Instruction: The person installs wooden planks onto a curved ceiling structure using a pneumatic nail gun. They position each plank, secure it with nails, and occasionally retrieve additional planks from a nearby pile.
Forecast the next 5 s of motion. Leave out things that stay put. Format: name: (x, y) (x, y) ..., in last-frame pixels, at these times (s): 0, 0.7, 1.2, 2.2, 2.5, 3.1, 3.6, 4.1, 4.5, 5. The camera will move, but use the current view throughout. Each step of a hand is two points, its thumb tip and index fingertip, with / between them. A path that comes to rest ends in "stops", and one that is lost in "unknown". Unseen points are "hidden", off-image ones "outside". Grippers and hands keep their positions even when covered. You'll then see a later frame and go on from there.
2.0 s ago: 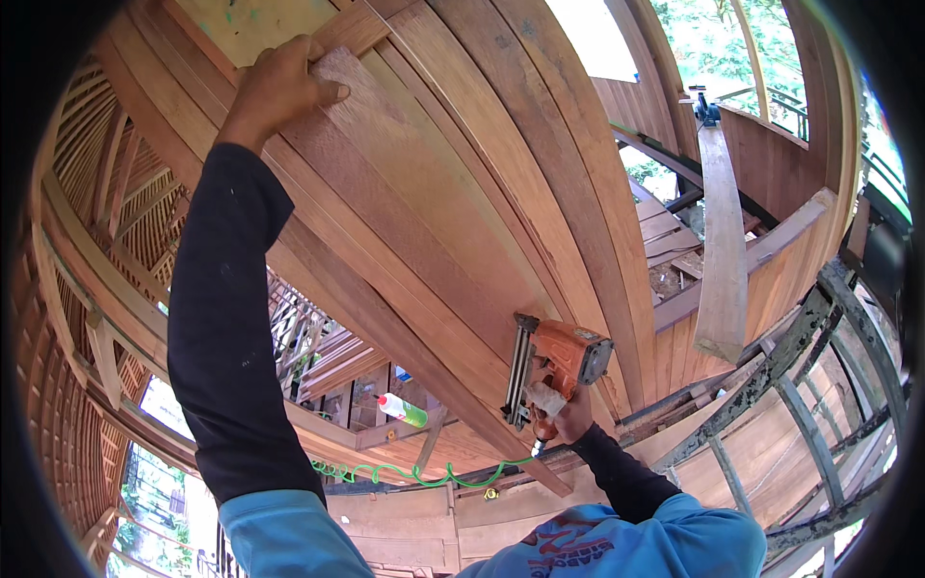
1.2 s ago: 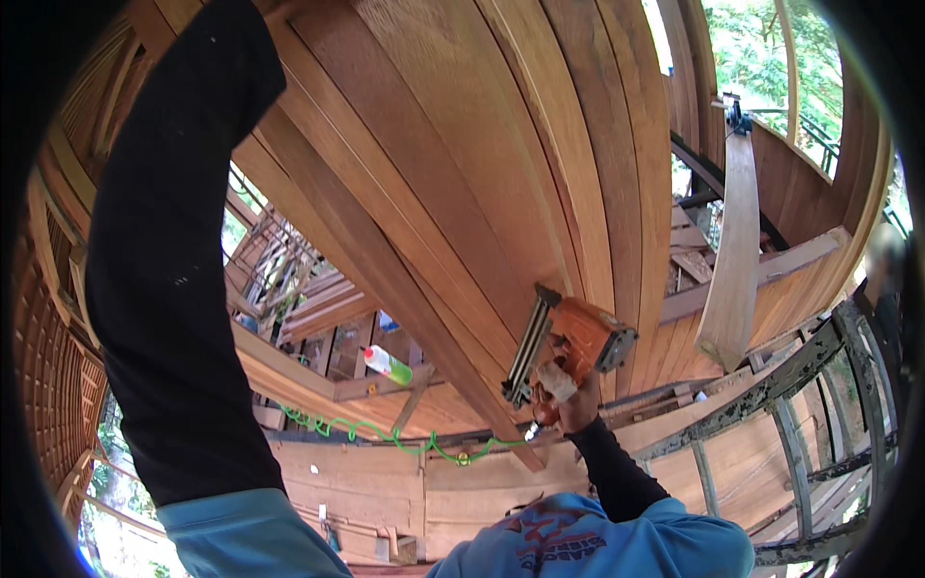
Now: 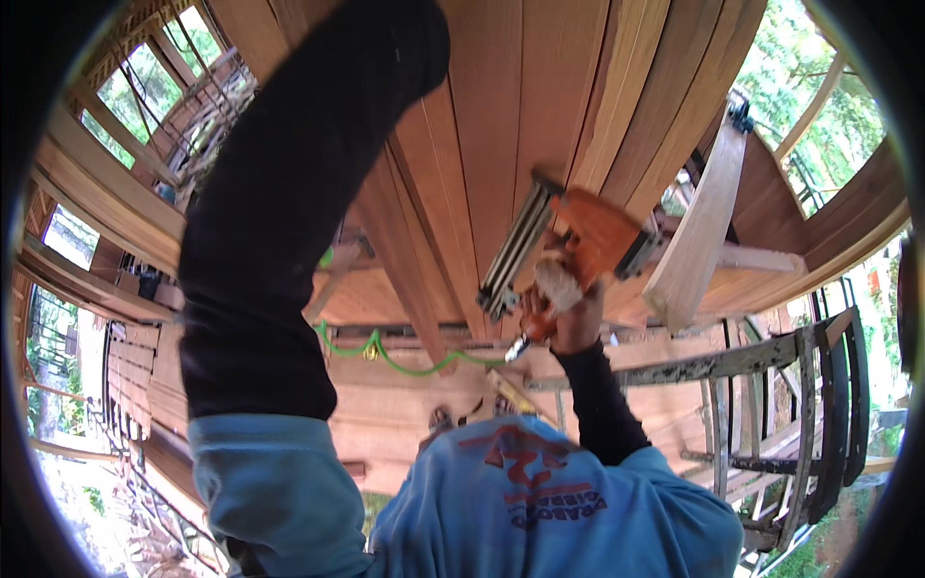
orange pneumatic nail gun: (575, 249) (570, 251) (585, 256) (595, 276) (579, 259) (587, 265) (576, 253) (568, 252) stops
small yellow and blue cutting disc: hidden hidden hidden (307, 268) (281, 268) (226, 10) hidden hidden hidden hidden
long light-brown wooden plank: (549, 101) (571, 63) (597, 15) (597, 15) (597, 15) (597, 15) (597, 15) (597, 15) (597, 15) (610, 23)
right hand: (554, 273)/(550, 245) (545, 267)/(553, 251) (563, 269)/(565, 242) (583, 275)/(605, 256) (576, 260)/(574, 251) (567, 276)/(579, 254) (546, 274)/(551, 246) (543, 274)/(544, 257) (542, 275)/(545, 262) (536, 276)/(539, 253)

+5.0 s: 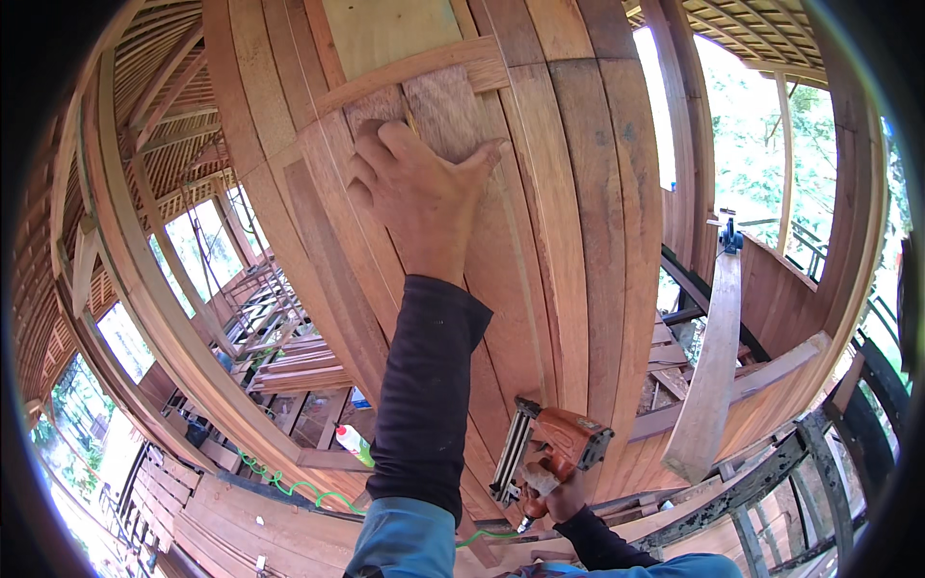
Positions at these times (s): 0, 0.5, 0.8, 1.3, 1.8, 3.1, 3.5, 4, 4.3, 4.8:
orange pneumatic nail gun: (554, 449) (562, 446) (568, 451) (603, 409) (591, 103) (495, 85) (476, 81) (479, 98) (536, 79) (699, 433)
long light-brown wooden plank: (506, 296) (502, 288) (493, 291) (502, 302) (497, 305) (491, 333) (476, 328) stops
left hand: (480, 152)/(406, 138) (478, 139)/(403, 133) (475, 138)/(402, 132) (484, 138)/(408, 131) (481, 138)/(406, 129) (488, 136)/(411, 127) (493, 132)/(414, 128) (494, 131)/(412, 131) (496, 131)/(417, 131) (429, 117)/(394, 101)
right hand: (530, 474)/(534, 455) (540, 468)/(545, 452) (548, 470)/(553, 448) (588, 431)/(587, 408) (577, 159)/(577, 154) (487, 147)/(511, 120) (457, 124)/(497, 118) (462, 133)/(497, 122) (535, 143)/(536, 119) (721, 451)/(671, 423)

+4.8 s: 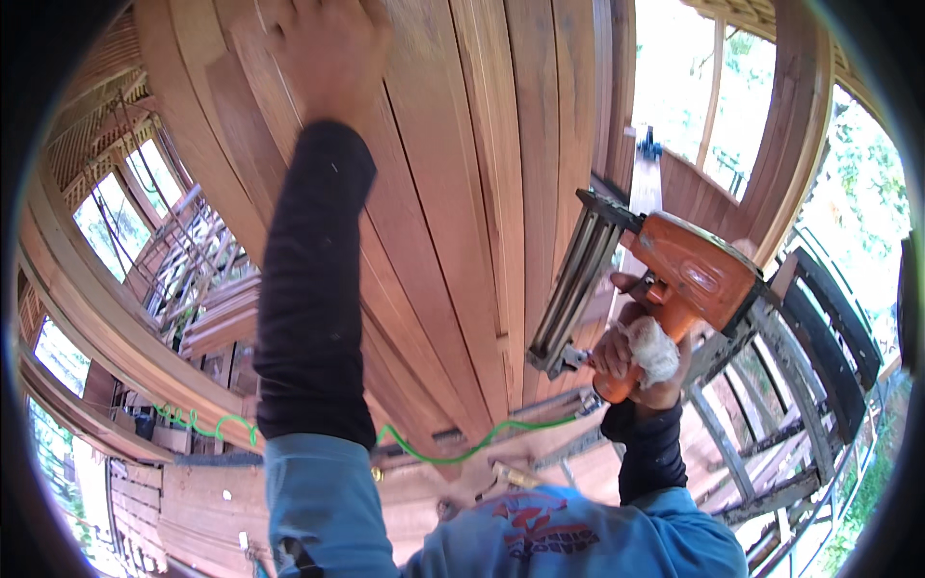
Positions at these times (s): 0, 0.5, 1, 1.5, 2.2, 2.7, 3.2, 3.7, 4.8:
orange pneumatic nail gun: (658, 289) (574, 366) (532, 377) (526, 378) (521, 383) (516, 390) (512, 392) (509, 393) (499, 402)
small yellow and blue cutting disc: hidden (376, 234) (454, 368) (461, 373) (461, 366) hidden hidden hidden hidden
long light-brown wooden plank: (448, 202) (448, 202) (448, 202) (448, 202) (473, 263) (474, 259) (466, 260) (462, 270) (463, 287)
left hand: outside (393, 233)/(376, 222) (461, 373)/(451, 369) (467, 371)/(458, 374) (470, 364)/(461, 370) (466, 362)/(456, 370) (467, 361)/(453, 373) (462, 361)/(452, 374) (458, 363)/(451, 374)
right hand: (683, 306)/(627, 281) (568, 381)/(565, 362) (521, 389)/(521, 380) (515, 386)/(513, 377) (511, 392)/(510, 383) (503, 397)/(502, 396) (501, 397)/(497, 393) (499, 396)/(497, 393) (490, 408)/(490, 407)

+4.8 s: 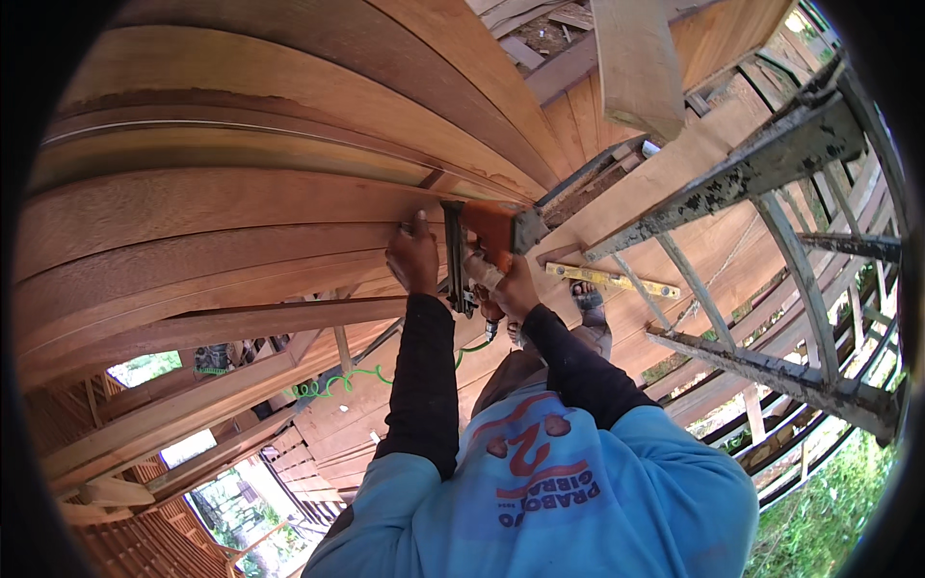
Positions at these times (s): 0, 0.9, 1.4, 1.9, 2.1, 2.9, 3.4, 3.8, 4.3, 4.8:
orange pneumatic nail gun: (487, 249) (557, 300) (529, 314) (575, 311) (588, 317) (555, 252) (555, 237) stops
small yellow and blue cutting disc: hidden (424, 218) hidden hidden hidden (513, 235) (520, 229) (520, 226) (520, 229) hidden
long light-brown wooden plank: (275, 199) (275, 199) (275, 199) (275, 199) (275, 199) (275, 199) (486, 205) (487, 207) (496, 215) (499, 211)
left hand: (420, 217)/(422, 230) (435, 222)/(435, 228) (447, 218)/(443, 224) (525, 300)/(521, 300) (513, 308)/(515, 314) (522, 234)/(520, 240) (526, 230)/(524, 237) (529, 219)/(524, 233) (538, 214)/(523, 231) (535, 213)/(523, 230)
right hand: (475, 265)/(480, 258) (553, 306)/(549, 307) (520, 319)/(517, 320) (558, 324)/(563, 325) (578, 324)/(582, 323) (553, 254)/(553, 252) (549, 239)/(548, 241) stops

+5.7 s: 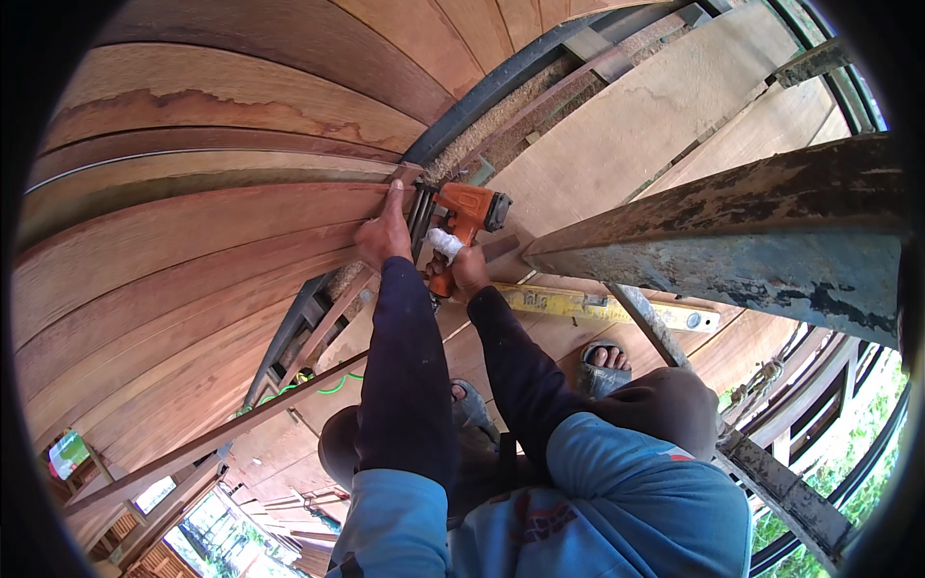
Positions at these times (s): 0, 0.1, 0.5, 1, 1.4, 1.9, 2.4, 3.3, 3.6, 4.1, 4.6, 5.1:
orange pneumatic nail gun: (458, 224) (456, 225) (454, 229) (456, 229) (459, 227) (469, 238) (478, 260) (456, 267) (457, 274) (443, 260) (436, 255) (434, 257)
small yellow and blue cutting disc: hidden hidden (392, 231) (388, 226) (391, 239) (399, 295) (438, 385) (423, 378) stops
long light-brown wooden plank: (195, 224) (198, 225) (216, 219) (216, 219) (216, 219) (216, 219) (216, 219) (216, 219) (216, 219) (259, 180) (250, 167) (212, 153)
left hand: (399, 185)/(386, 225) (398, 191)/(387, 225) (392, 219)/(390, 229) (396, 226)/(392, 236) (396, 237)/(387, 245) (411, 301)/(398, 304) (444, 384)/(438, 377) (391, 372)/(389, 350) (367, 208)/(390, 176) (373, 194)/(383, 173) stops
right hand: (436, 236)/(434, 227) (437, 237)/(432, 226) (439, 241)/(434, 225) (441, 243)/(433, 227) (445, 242)/(434, 224) (462, 240)/(449, 231) (472, 259)/(462, 251) (451, 270)/(445, 274) (445, 281)/(442, 284) (431, 264)/(427, 266) (427, 256)/(416, 248) (430, 254)/(414, 247)

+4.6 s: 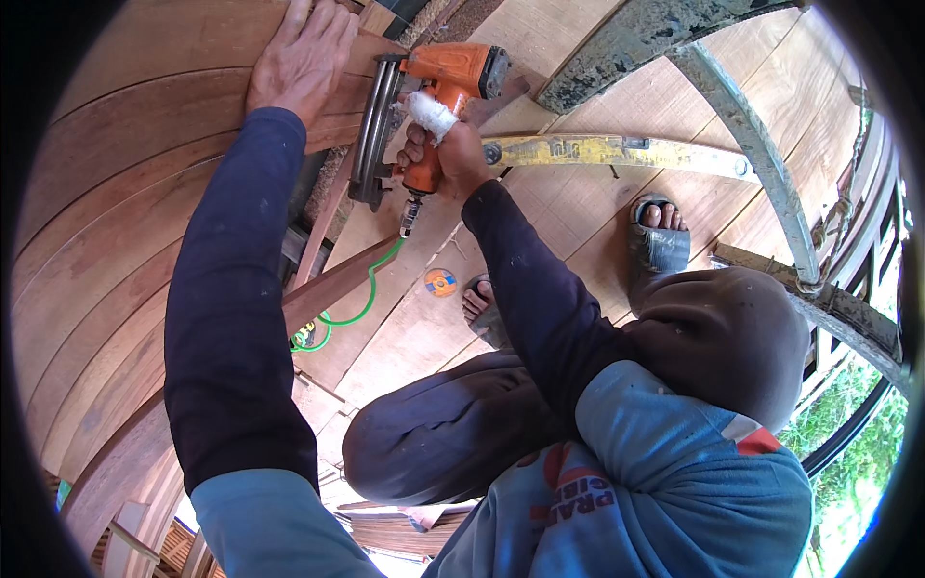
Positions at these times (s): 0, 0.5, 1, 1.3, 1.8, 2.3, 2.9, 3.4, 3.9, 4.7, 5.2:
orange pneumatic nail gun: (431, 104) (428, 108) (418, 113) (422, 107) (421, 110) (447, 123) (418, 98) (416, 97) (449, 118) (432, 130) (436, 128)
long light-brown wooden plank: (173, 36) (124, 54) stops
left hand: (337, 48)/(344, 12) (338, 41)/(342, 11) (340, 44)/(342, 18) (344, 37)/(343, 18) (340, 37)/(336, 24) (343, 36)/(344, 20) (297, 13)/(293, 7) (297, 13)/(290, 9) (391, 56)/(376, 37) (297, 129)/(289, 138) (290, 126)/(274, 132)
right hand: (420, 103)/(403, 103) (423, 103)/(400, 104) (409, 106)/(389, 106) (414, 105)/(398, 104) (406, 107)/(404, 117) (436, 118)/(432, 124) (413, 97)/(389, 90) (408, 91)/(395, 94) (444, 119)/(422, 120) (433, 128)/(416, 138) (442, 129)/(431, 148)

